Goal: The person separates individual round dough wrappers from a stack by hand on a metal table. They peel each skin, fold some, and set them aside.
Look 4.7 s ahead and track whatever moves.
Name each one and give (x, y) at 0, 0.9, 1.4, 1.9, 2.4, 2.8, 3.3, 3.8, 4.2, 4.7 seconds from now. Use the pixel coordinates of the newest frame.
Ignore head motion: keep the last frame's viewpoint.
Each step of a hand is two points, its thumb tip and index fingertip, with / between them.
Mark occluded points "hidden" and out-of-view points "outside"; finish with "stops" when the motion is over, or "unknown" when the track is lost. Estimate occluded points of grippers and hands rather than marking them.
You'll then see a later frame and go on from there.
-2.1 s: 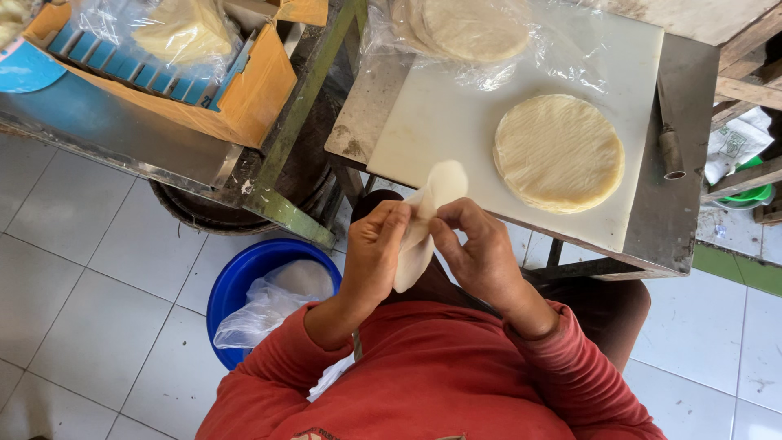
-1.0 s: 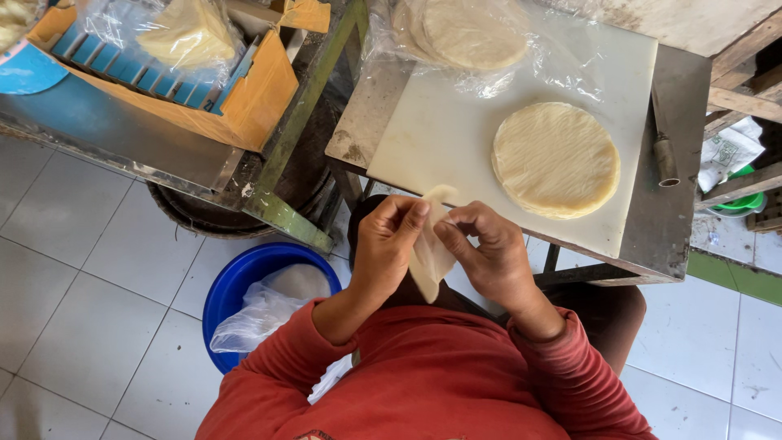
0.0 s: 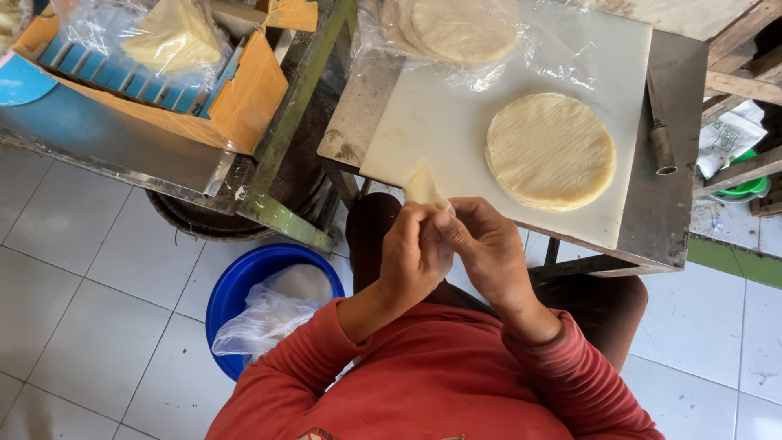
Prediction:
thin round dough wrapper: (426, 208) (445, 238) (434, 202) (450, 251) (438, 228) (445, 235) (451, 220) (449, 219) (457, 227) (441, 206)
thin round dough wrapper: (426, 208) (445, 237) (437, 201) (451, 251) (446, 228) (472, 235) (487, 221) (505, 212) (504, 222) (550, 210)
left hand: (445, 222)/(437, 216) (427, 208)/(437, 206) (442, 215)/(444, 214) (444, 202)/(450, 201) (440, 203)/(450, 208) (423, 199)/(443, 194) (440, 187)/(449, 192) (430, 186)/(433, 195) (454, 187)/(467, 193) (397, 172)/(407, 172)
right hand: (444, 220)/(440, 212) (456, 221)/(445, 224) (457, 209)/(451, 199) (453, 214)/(447, 212) (462, 215)/(460, 209) (486, 195)/(480, 199) (515, 198)/(512, 200) (525, 184)/(518, 184) (530, 185)/(523, 185) (627, 174)/(613, 177)

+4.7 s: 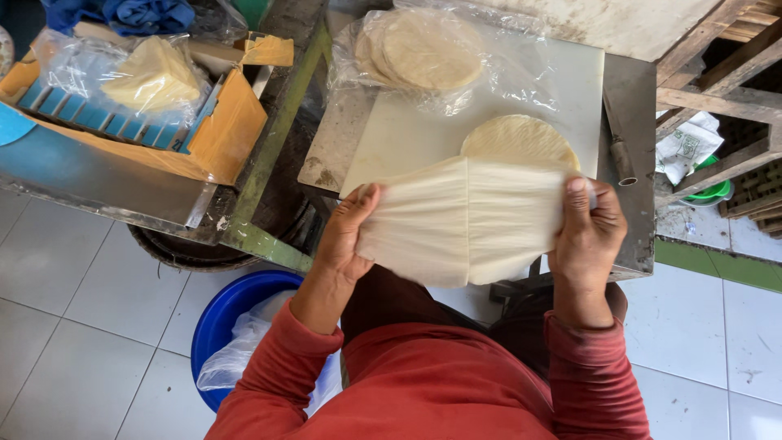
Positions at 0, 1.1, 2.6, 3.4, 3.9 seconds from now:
thin round dough wrapper: (418, 222) (396, 147) stops
thin round dough wrapper: (516, 220) (557, 157) (632, 124) (589, 109) (588, 109)
left hand: (369, 192)/(379, 192) (431, 177)/(500, 199) (495, 121)/(493, 119) (472, 182)/(474, 179) (473, 192)/(475, 187)
right hand: (581, 184)/(569, 186) (508, 255)/(491, 243) (637, 133)/(631, 126) (566, 194)/(563, 183) (565, 200)/(561, 186)

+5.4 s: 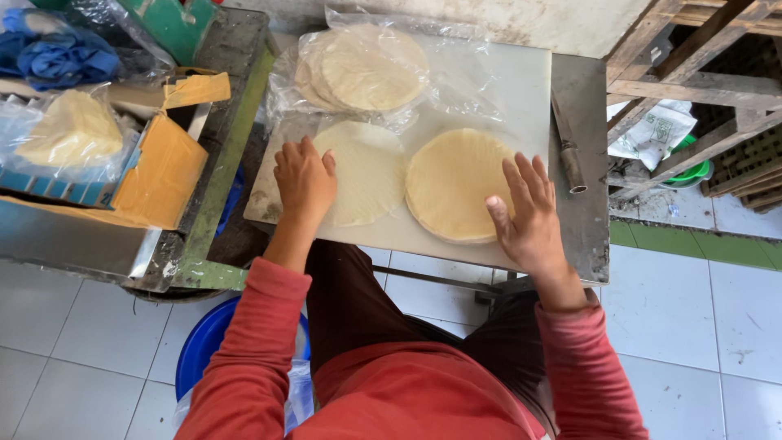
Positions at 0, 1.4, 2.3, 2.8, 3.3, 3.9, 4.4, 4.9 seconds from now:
thin round dough wrapper: (358, 172) (442, 219) (472, 186) stops
left hand: (331, 155)/(308, 140) (440, 192)/(428, 181) (434, 148)/(428, 128) (438, 181)/(425, 126) (431, 189)/(429, 143) (419, 179)/(422, 156) (463, 195)/(456, 153) (432, 180)/(418, 157)
right hand: (488, 201)/(508, 163) (480, 220)/(472, 206) (522, 166)/(530, 149) (506, 201)/(529, 149) (509, 210)/(520, 178) (521, 201)/(526, 183) (484, 195)/(494, 157) (505, 172)/(518, 159)

